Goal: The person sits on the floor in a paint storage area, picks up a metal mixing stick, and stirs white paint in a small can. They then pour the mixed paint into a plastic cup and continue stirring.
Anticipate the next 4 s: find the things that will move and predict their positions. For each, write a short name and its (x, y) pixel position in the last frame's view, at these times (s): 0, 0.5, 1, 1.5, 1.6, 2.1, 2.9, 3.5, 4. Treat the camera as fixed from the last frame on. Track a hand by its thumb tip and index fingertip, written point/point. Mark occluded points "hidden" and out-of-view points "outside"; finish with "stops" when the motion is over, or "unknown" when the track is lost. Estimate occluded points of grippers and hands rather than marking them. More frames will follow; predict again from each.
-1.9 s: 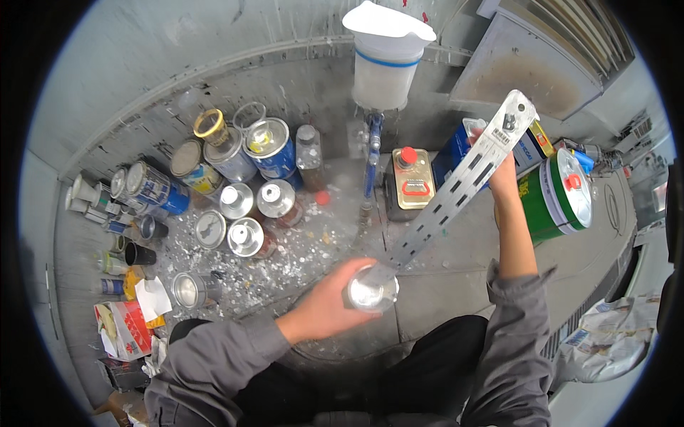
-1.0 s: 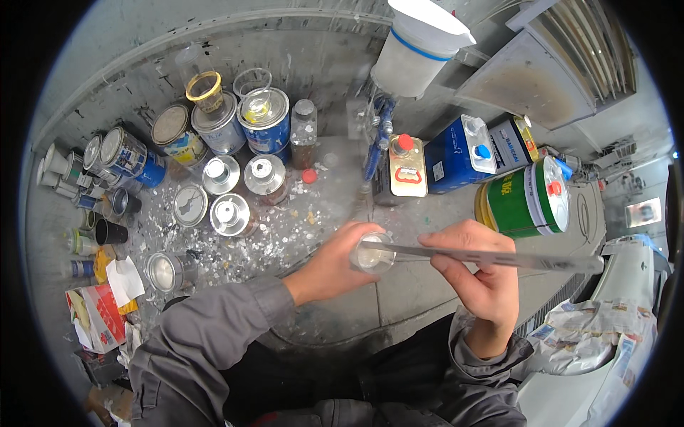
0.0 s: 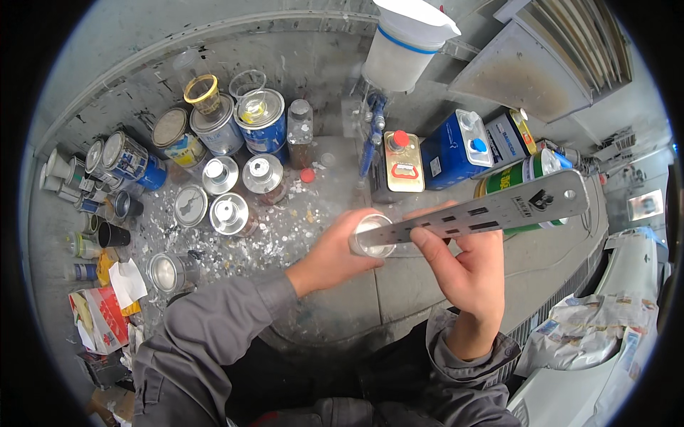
slotted metal mixing stick: (476, 216) (477, 208) (478, 203) (480, 202) (473, 206) (471, 209) (476, 209) (488, 202) (485, 203)
clear plastic cup of white paint: (374, 236) (373, 234) (373, 232) (371, 224) (368, 221) (371, 223) (374, 223) (377, 226) (374, 219)
left hand: (378, 264)/(377, 212) (375, 258)/(375, 207) (376, 256)/(376, 206) (377, 254)/(374, 202) (378, 252)/(374, 200) stops
right hand: (421, 234)/(415, 222) (427, 226)/(420, 211) (423, 220)/(422, 208) (429, 220)/(425, 207) (424, 225)/(419, 213) (420, 229)/(414, 215) (421, 225)/(421, 213) (434, 218)/(433, 208) (432, 217)/(431, 207)

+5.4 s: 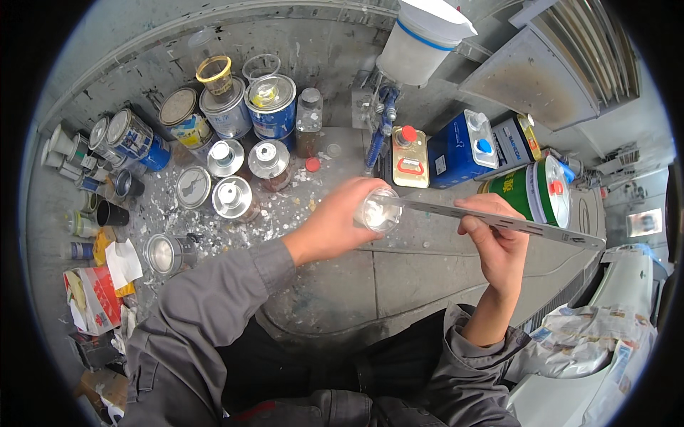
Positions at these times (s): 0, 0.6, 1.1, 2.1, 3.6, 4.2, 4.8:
slotted metal mixing stick: (495, 221) (473, 224) (481, 213) (475, 215) (492, 198) (498, 212) (481, 214)
right hand: (462, 223)/(459, 204) (455, 229)/(450, 213) (458, 218)/(454, 202) (440, 223)/(437, 209) (441, 207)/(440, 201) (466, 213)/(461, 199) (455, 216)/(449, 204)

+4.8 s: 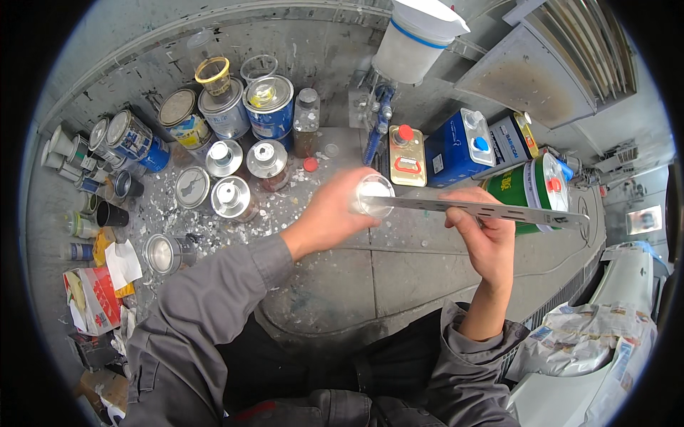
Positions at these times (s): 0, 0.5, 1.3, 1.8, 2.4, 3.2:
slotted metal mixing stick: (477, 209) (480, 206) (479, 209) (475, 238) (477, 209) (461, 189)
clear plastic cup of white paint: (373, 196) (369, 190) (373, 195) (382, 207) (376, 199) (365, 181)
left hand: (372, 221)/(373, 173) (371, 216)/(369, 166) (374, 221)/(375, 173) (384, 233)/(387, 184) (378, 223)/(378, 175) (368, 205)/(363, 157)
right hand: (451, 211)/(445, 199) (452, 210)/(446, 198) (459, 214)/(454, 202) (430, 231)/(426, 220) (446, 215)/(441, 203) (458, 188)/(446, 193)

